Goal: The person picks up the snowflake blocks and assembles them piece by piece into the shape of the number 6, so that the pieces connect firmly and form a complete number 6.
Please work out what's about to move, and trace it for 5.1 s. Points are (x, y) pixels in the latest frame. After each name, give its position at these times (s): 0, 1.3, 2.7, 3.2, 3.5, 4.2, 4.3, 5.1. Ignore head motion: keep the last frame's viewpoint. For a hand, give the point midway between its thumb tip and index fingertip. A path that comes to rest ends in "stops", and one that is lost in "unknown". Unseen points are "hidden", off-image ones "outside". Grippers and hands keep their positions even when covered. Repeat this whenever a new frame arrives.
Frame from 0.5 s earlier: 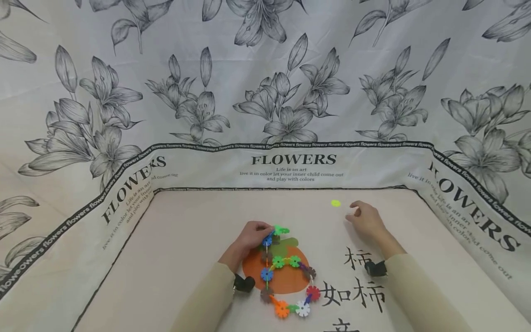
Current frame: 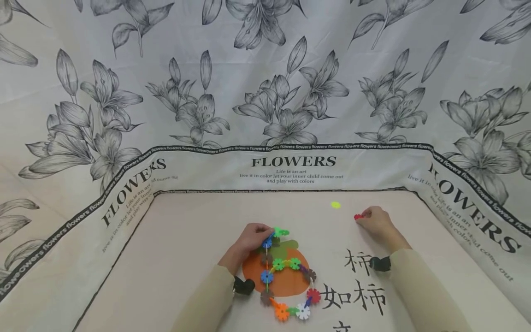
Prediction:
red snowflake block: (358, 217) (294, 229) (290, 229) stops
yellow snowflake block: (336, 205) (336, 205) (336, 205) (336, 204) (336, 203) (322, 218) (317, 221) (301, 233)
right hand: (368, 218) (304, 227) (299, 229) (339, 205) (344, 204) (329, 222) (324, 225) (309, 237)

